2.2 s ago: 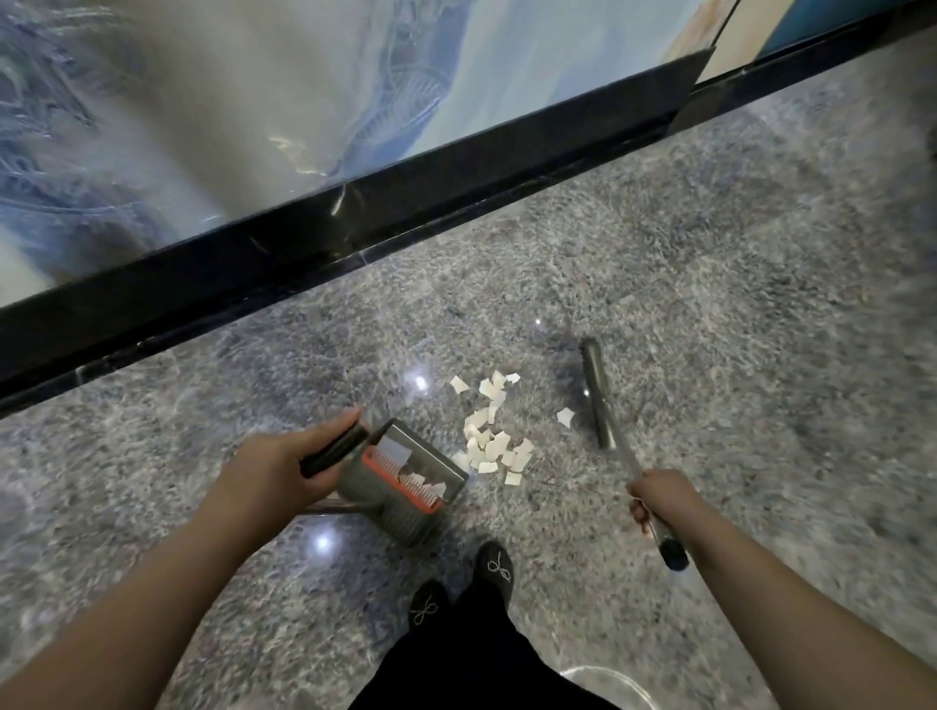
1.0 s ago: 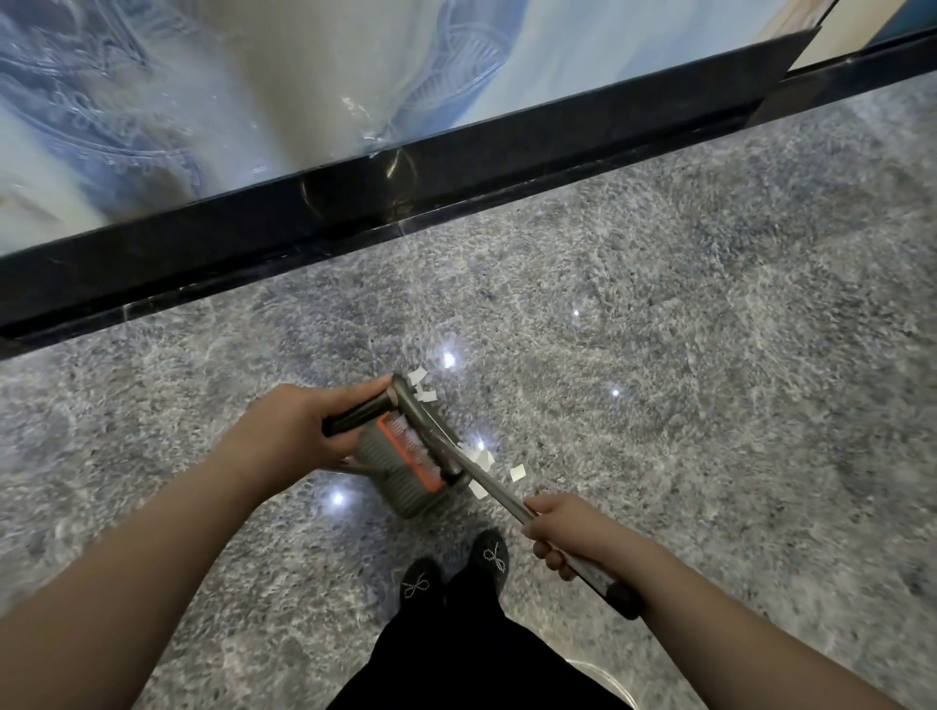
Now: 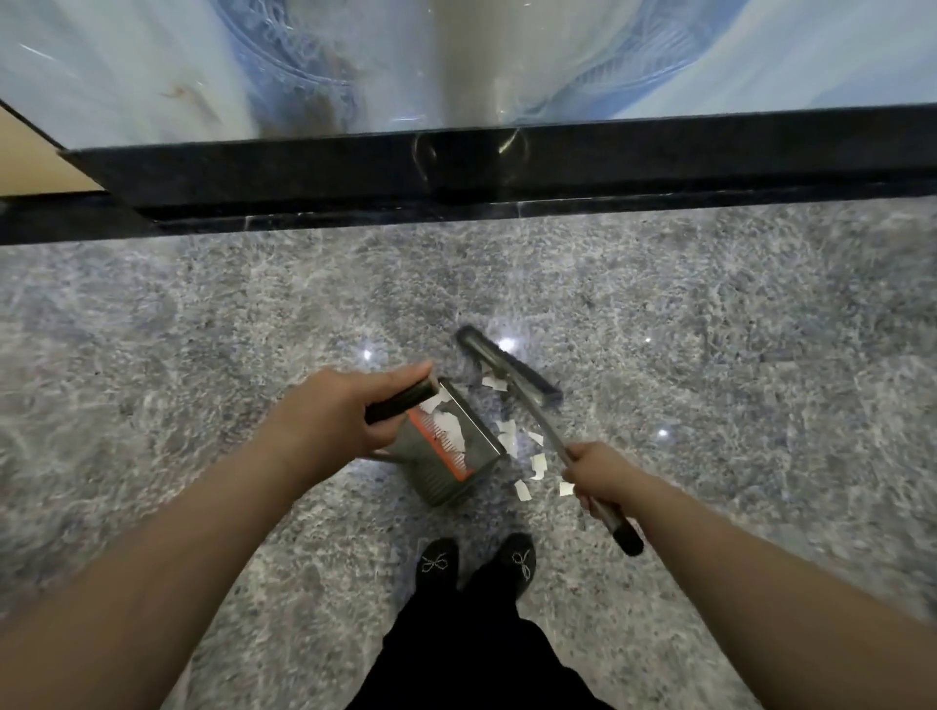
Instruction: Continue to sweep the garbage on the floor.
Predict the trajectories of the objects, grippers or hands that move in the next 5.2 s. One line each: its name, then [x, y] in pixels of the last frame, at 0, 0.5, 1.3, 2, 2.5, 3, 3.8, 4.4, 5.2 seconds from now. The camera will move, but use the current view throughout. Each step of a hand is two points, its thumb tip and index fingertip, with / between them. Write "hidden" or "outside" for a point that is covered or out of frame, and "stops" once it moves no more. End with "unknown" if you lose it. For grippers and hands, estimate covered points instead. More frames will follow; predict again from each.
green long-handled dustpan with orange comb: [444, 447] [400, 468] [343, 535] [347, 535] [335, 518] [321, 523] [239, 541] [167, 510] outside
broom with metal handle: [539, 419] [484, 479] [569, 594] [442, 557] [475, 546] [458, 536] [415, 522] [368, 451] [42, 626]
pile of white paper scraps: [448, 430] [389, 456] [333, 556] [342, 549] [330, 529] [302, 538] [175, 565] [94, 512] outside
left hand: [397, 423]/[431, 358] [372, 419]/[395, 358] [341, 463]/[388, 435] [349, 472]/[395, 447] [302, 441]/[354, 411] [309, 470]/[360, 451] [195, 526]/[243, 463] [103, 490]/[91, 411] outside
right hand: [574, 473]/[561, 469] [529, 566]/[515, 532] [558, 707]/[559, 686] [436, 640]/[429, 636] [475, 664]/[487, 637] [452, 612]/[443, 605] [428, 643]/[440, 614] [418, 520]/[407, 496] [165, 602]/[154, 615]

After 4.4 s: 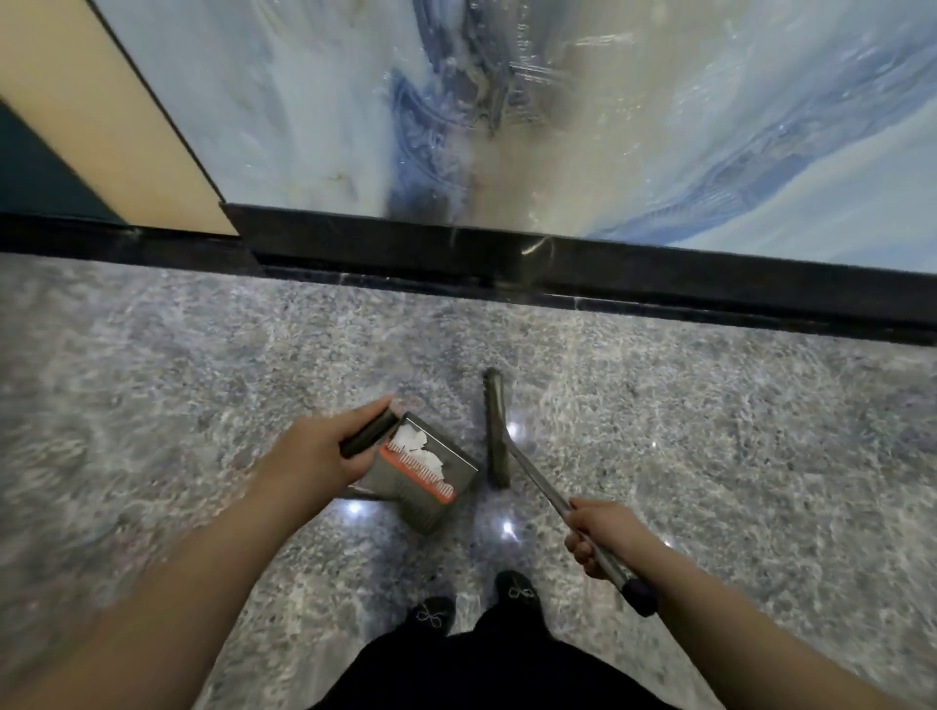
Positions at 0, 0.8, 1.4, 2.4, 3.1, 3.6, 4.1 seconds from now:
green long-handled dustpan with orange comb: [417, 474] outside outside outside hidden hidden hidden
broom with metal handle: [527, 467] [315, 546] outside outside outside hidden hidden
pile of white paper scraps: [419, 455] outside outside outside hidden hidden hidden
left hand: [375, 452]/[385, 393] outside outside outside unknown
right hand: [571, 525]/[554, 509] [397, 548]/[393, 555] [266, 683]/[259, 698] outside outside unknown

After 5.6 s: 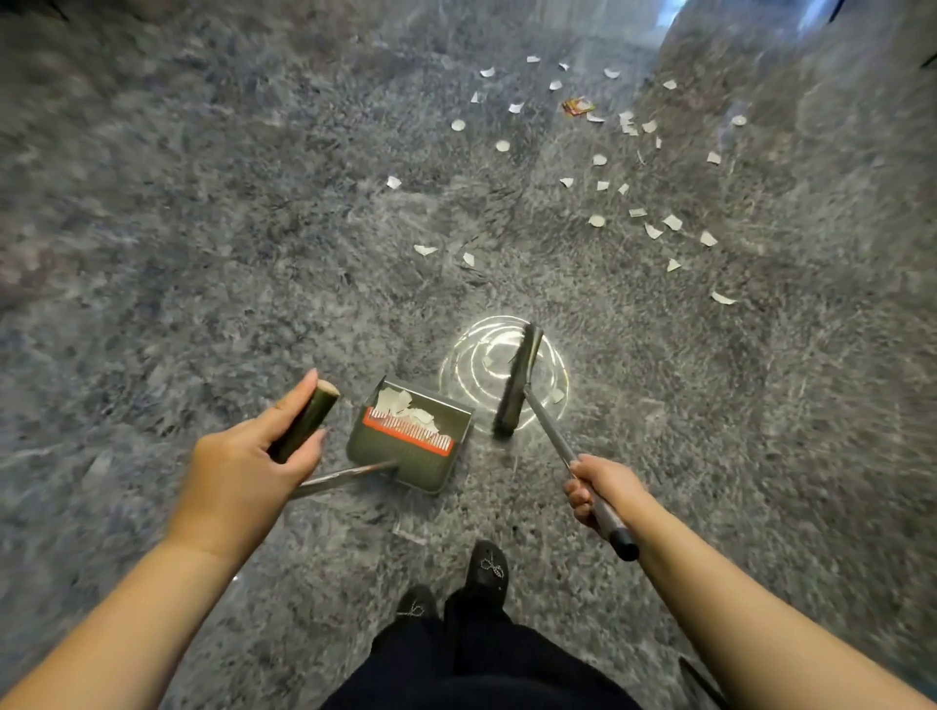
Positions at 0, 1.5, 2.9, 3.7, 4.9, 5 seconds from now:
green long-handled dustpan with orange comb: [408, 438] [422, 320] [551, 226] [571, 137] [506, 46] [499, 30]
broom with metal handle: [540, 413] [538, 305] [618, 253] [601, 179] [551, 77] [535, 74]
pile of white paper scraps: [404, 414] [413, 303] [541, 211] [562, 125] [495, 37] [489, 21]
left hand: [322, 441]/[310, 368] [363, 351]/[339, 289] [508, 243]/[491, 186] [534, 172]/[530, 87] [462, 61]/[432, 18] [456, 53]/outside
right hand: [573, 472]/[571, 466] [587, 327]/[578, 327] [678, 269]/[660, 267] [664, 187]/[645, 188] [595, 85]/[586, 84] [580, 79]/[567, 83]

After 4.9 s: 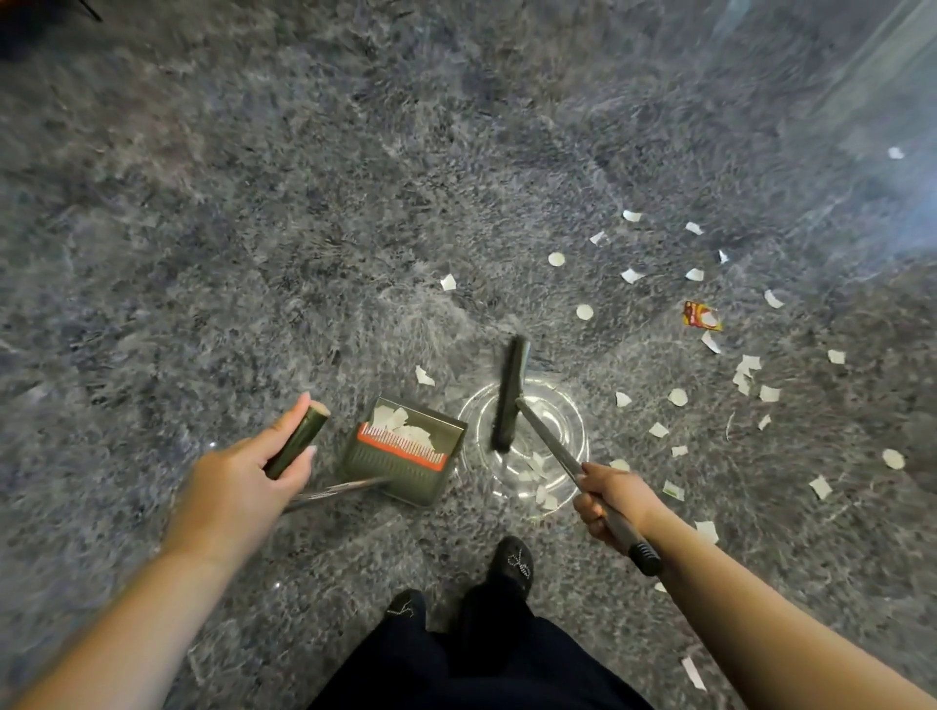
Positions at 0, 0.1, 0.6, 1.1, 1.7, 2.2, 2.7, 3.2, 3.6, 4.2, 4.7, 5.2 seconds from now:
green long-handled dustpan with orange comb: [403, 452] [400, 433] [266, 365] [254, 348] [332, 263] [369, 160] [419, 131] [481, 124] [544, 96] [585, 66] [589, 60] [626, 38]
broom with metal handle: [539, 427] [519, 412] [395, 348] [460, 359] [455, 246] [451, 198] [535, 218] [595, 238] [619, 152] [641, 183] [659, 199] [700, 119]
pile of white paper scraps: [400, 429] [398, 410] [270, 346] [258, 329] [337, 246] [371, 148] [424, 117] [492, 113] [554, 84] [595, 58] [604, 54] [638, 32]
left hand: [312, 454]/[291, 388] [309, 440]/[301, 372] [181, 377]/[164, 301] [192, 350]/[204, 287] [303, 238]/[297, 176] [344, 145]/[343, 91] [395, 107]/[408, 66] [472, 80]/[497, 46] [524, 61]/[555, 20] [574, 36]/outside [590, 26]/outside [620, 11]/outside
right hand: [578, 487]/[571, 473] [560, 469]/[552, 450] [429, 391]/[424, 381] [482, 413]/[480, 403] [484, 294]/[483, 282] [479, 231]/[477, 222] [541, 264]/[540, 253] [593, 277]/[594, 269] [616, 189]/[623, 179] [638, 221]/[638, 215] [646, 232]/[643, 221] [688, 153]/[688, 148]

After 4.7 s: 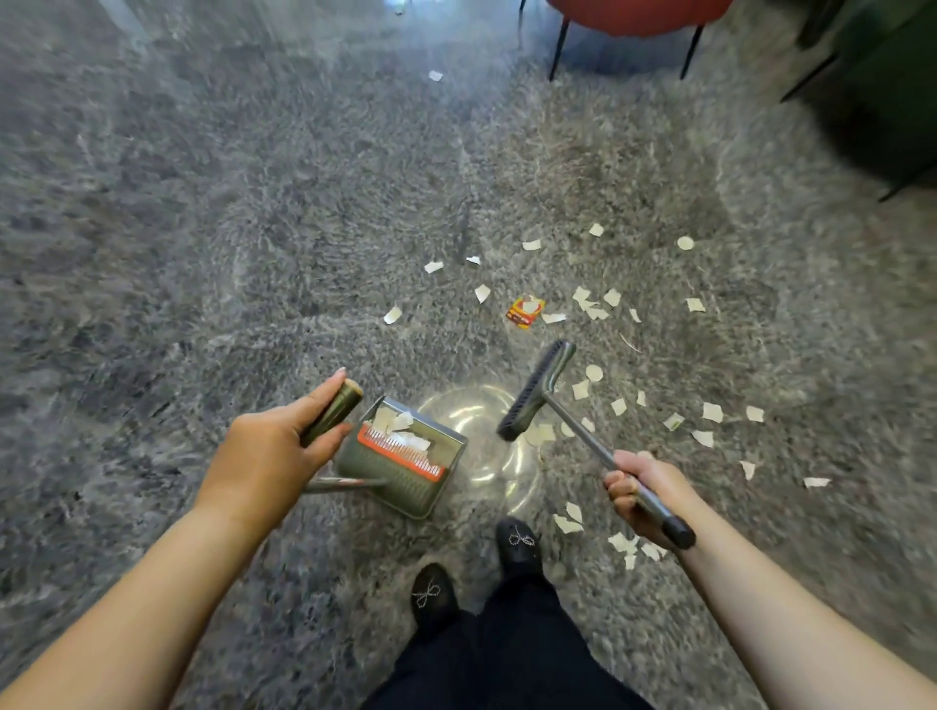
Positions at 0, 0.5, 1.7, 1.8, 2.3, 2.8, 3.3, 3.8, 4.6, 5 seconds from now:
green long-handled dustpan with orange comb: [401, 460] [380, 384] [438, 254] [456, 254] [522, 321] [619, 404] [650, 453] [659, 453] [647, 459] [594, 457]
broom with metal handle: [567, 417] [471, 309] [531, 280] [552, 297] [619, 401] [695, 476] [747, 491] [782, 525] [630, 491] [602, 489]
orange snack wrapper: [526, 310] [526, 310] [530, 292] [550, 305] [619, 391] [703, 465] [703, 465] [703, 465] [579, 438] [582, 434]
pile of white paper scraps: [401, 435] [378, 364] [436, 236] [455, 235] [529, 302] [633, 389] [669, 438] [677, 440] hidden hidden
left hand: [346, 433]/[338, 371] [332, 370]/[322, 311] [411, 241]/[412, 177] [427, 243]/[431, 181] [507, 292]/[531, 246] [587, 347]/[623, 298] [635, 400]/[687, 365] [666, 410]/[711, 377] [652, 417]/[705, 381] [564, 418]/[640, 373]
right hand: [610, 458]/[605, 463] [511, 347]/[504, 343] [565, 323]/[562, 321] [584, 342]/[579, 340] [635, 459]/[635, 462] [716, 547]/[717, 546] [751, 573]/[754, 558] [782, 582]/[787, 572] [646, 576]/[641, 549] [618, 585]/[614, 556]

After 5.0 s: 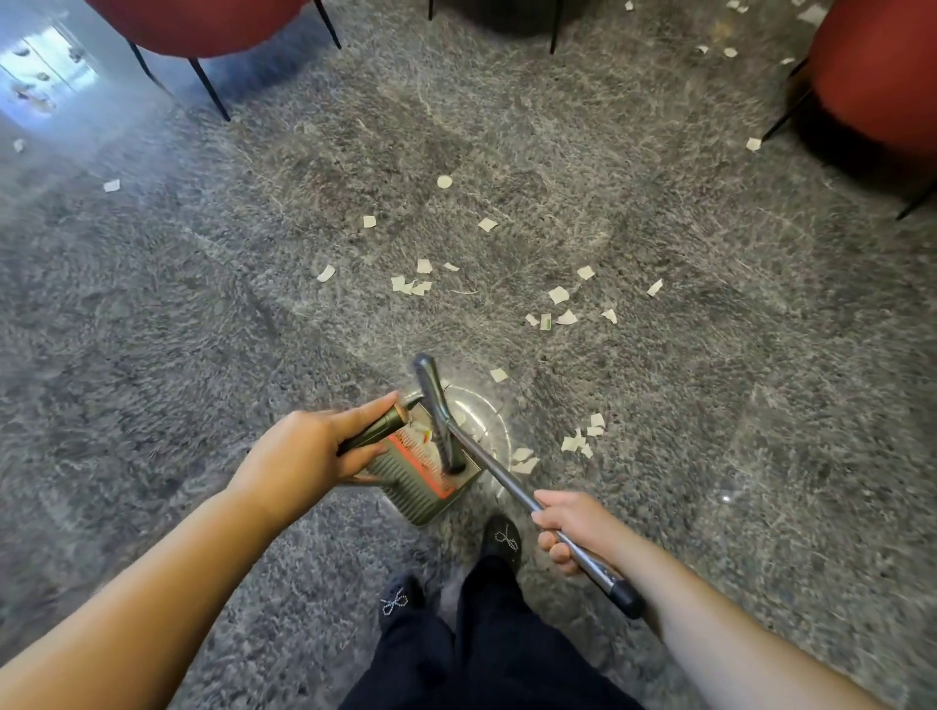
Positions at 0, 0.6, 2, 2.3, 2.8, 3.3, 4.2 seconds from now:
green long-handled dustpan with orange comb: [423, 467] [356, 492] [320, 485] [315, 496] [300, 515] [302, 535] [540, 486]
broom with metal handle: [482, 457] [480, 408] [441, 438] [429, 464] [411, 467] [410, 505] [669, 467]
orange snack wrapper: [426, 436] [367, 460] hidden hidden hidden hidden hidden
left hand: [384, 451]/[398, 379] [329, 477]/[335, 414] [279, 492]/[267, 425] [274, 491]/[270, 430] [270, 485]/[262, 419] [277, 511]/[270, 445] [516, 467]/[545, 415]
right hand: [538, 521]/[528, 496] [508, 457]/[517, 435] [476, 499]/[478, 472] [480, 524]/[478, 491] [462, 527]/[462, 499] [461, 588]/[465, 545] [684, 524]/[670, 511]

